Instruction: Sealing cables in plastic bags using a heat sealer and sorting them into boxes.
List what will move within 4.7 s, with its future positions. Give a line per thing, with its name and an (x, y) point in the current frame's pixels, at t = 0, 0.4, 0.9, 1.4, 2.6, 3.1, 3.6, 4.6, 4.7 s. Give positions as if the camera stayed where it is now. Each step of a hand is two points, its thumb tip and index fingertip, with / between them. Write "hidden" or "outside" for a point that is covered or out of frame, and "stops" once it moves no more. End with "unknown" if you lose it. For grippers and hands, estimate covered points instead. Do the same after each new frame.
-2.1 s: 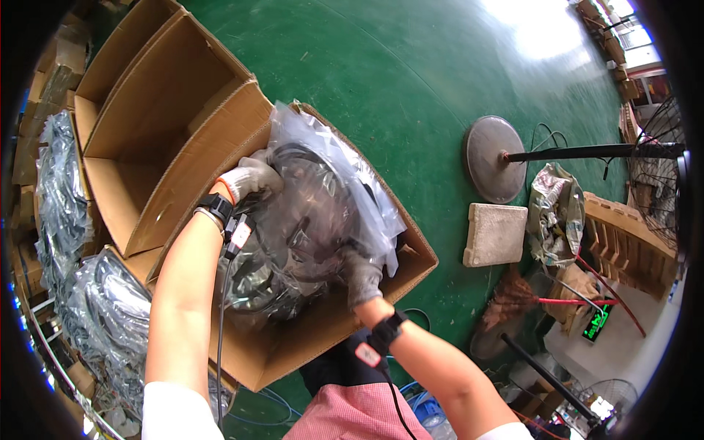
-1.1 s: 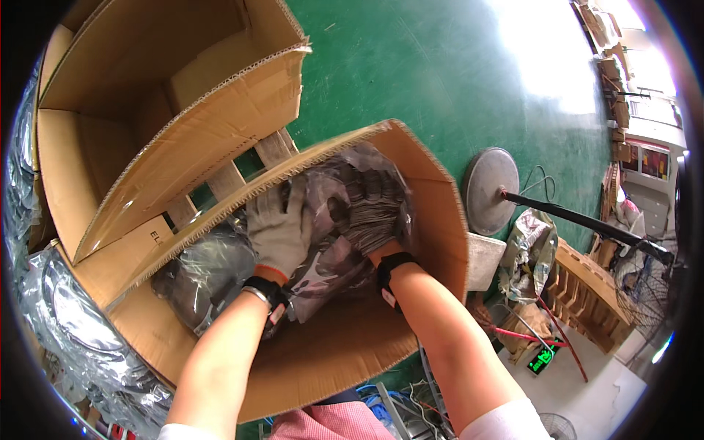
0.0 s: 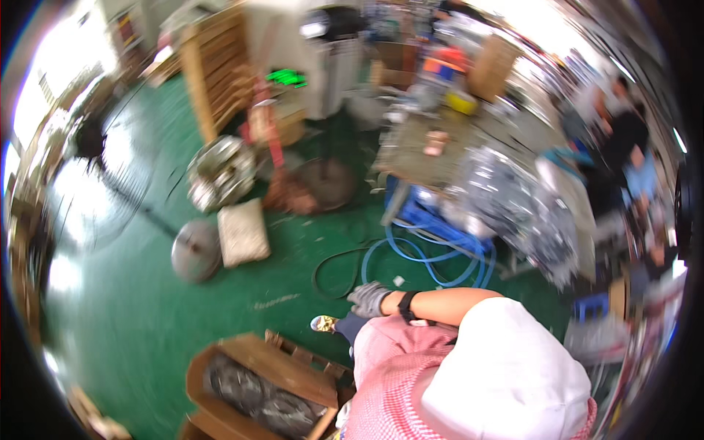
stack of coiled black cables in clear bags: (497, 189) (497, 189) (493, 209) (492, 218) (483, 195) (480, 203) (465, 244) (330, 406) (322, 414)
left hand: (359, 399)/(351, 390) (297, 377)/(301, 375) (478, 235)/(463, 241) (484, 241)/(481, 241) (493, 212)/(466, 216) (479, 228)/(476, 220) (462, 279)/(462, 269) outside/(318, 436) outside
right hand: (356, 312)/(358, 303) (444, 308)/(443, 303) (514, 176)/(514, 167) (509, 180)/(499, 191) (502, 168)/(491, 174) (490, 164)/(480, 173) (464, 197)/(452, 208) (325, 370)/(325, 371) (320, 377)/(320, 378)

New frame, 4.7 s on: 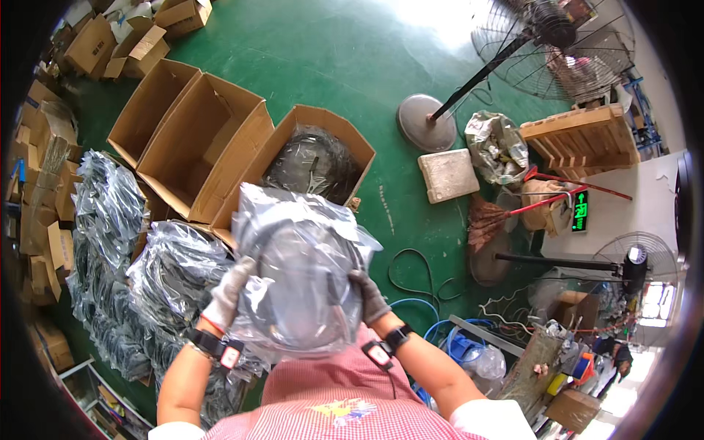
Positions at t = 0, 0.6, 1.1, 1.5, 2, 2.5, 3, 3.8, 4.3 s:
stack of coiled black cables in clear bags: (299, 275) (323, 188) (336, 189) (328, 202) (323, 217) (332, 216) hidden hidden hidden
left hand: (243, 264)/(255, 262) (318, 159)/(307, 155) (323, 213)/(314, 197) (313, 223)/(312, 211) (312, 255)/(307, 250) (307, 264)/(302, 260) (279, 250)/(272, 244) (310, 237)/(298, 222) (306, 233)/(291, 220)
right hand: (352, 274)/(343, 271) (332, 221)/(322, 218) (322, 212)/(344, 193) (331, 186)/(332, 165) (323, 214)/(326, 206) (305, 250)/(306, 245) (352, 321)/(354, 318) (322, 387)/(319, 387) (336, 391)/(331, 389)

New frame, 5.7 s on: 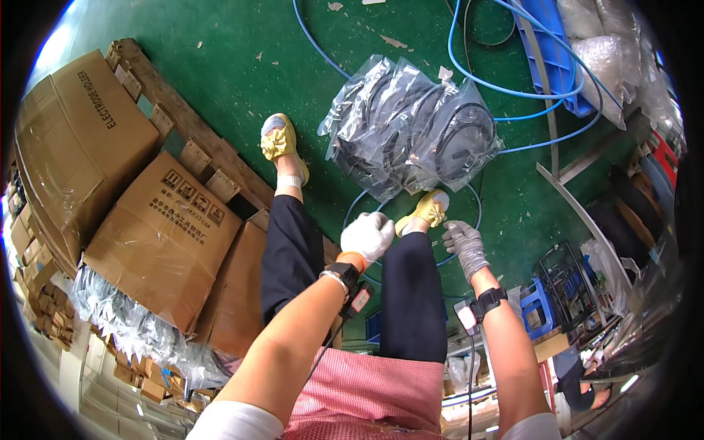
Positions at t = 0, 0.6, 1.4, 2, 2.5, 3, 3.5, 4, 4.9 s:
loose bunch of bagged black cable coils: (407, 129) (414, 122) (453, 150) (427, 231) hidden hidden (32, 164) (40, 157) (48, 147)
left hand: (392, 223)/(383, 223) (351, 94)/(334, 101) (438, 189)/(430, 177) (447, 306)/(446, 263) unknown
right hand: (450, 222)/(444, 224) (453, 143)/(461, 146) (439, 169)/(475, 158) (477, 246)/(484, 233) unknown

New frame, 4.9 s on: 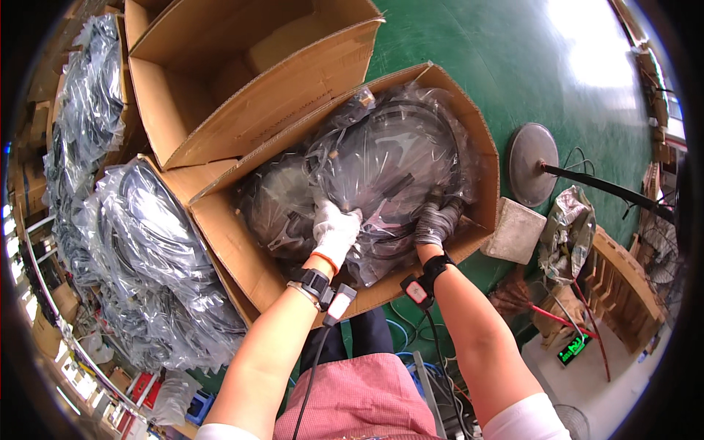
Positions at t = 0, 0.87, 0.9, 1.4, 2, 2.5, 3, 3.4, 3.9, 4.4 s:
loose bunch of bagged black cable coils: (391, 170) (350, 205) (348, 204) (354, 196) (372, 184) (361, 182) (358, 180) (353, 183) (349, 183) (358, 193)
left hand: (358, 213)/(319, 191) (272, 278)/(241, 246) (269, 279)/(240, 247) (369, 232)/(364, 193) (349, 213)/(349, 178) (351, 209)/(348, 177) (358, 208)/(359, 177) (350, 234)/(350, 198) (335, 264)/(330, 227) (293, 362)/(283, 352)
right hand: (435, 187)/(454, 190) (337, 256)/(366, 228) (329, 257)/(357, 228) (410, 207)/(433, 199) (443, 162)/(457, 161) (411, 172)/(428, 132) (386, 145)/(389, 113) (361, 228)/(351, 195) (364, 229)/(359, 199) (448, 357)/(453, 347)

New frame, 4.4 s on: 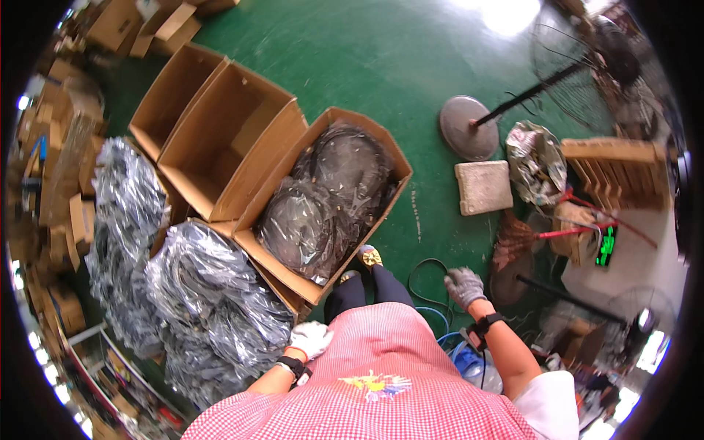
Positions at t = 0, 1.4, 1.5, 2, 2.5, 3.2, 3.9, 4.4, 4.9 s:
left hand: (332, 334)/(324, 333) outside/(395, 439) outside outside outside outside outside outside outside
right hand: (446, 280)/(450, 274) (290, 436)/(286, 430) (282, 424)/(281, 420) (259, 375)/(256, 370) (264, 401)/(262, 395) outside outside outside outside

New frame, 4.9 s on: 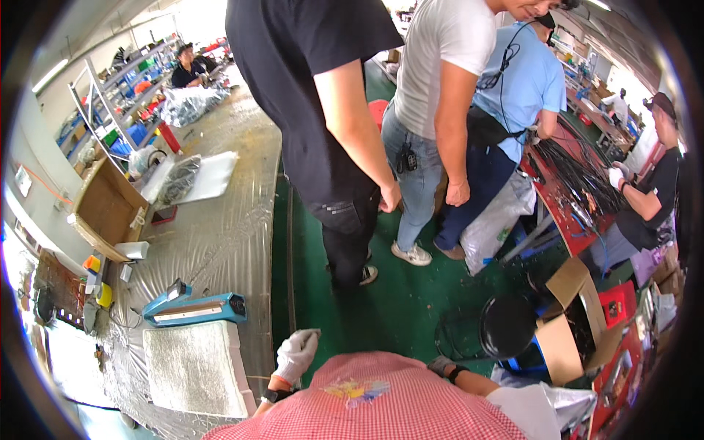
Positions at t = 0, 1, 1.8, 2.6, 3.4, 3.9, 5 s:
left hand: (313, 338)/(315, 334) (296, 305)/(302, 304) (249, 174)/(255, 177) (273, 178)/(263, 173) (264, 142)/(266, 145) (283, 93)/(284, 96) (293, 58)/(294, 61)
right hand: (426, 372)/(427, 369) (404, 337)/(409, 336) (385, 281)/(389, 284) (329, 220)/(334, 225) (336, 166)/(341, 171) (332, 113)/(332, 118) (344, 81)/(346, 83)

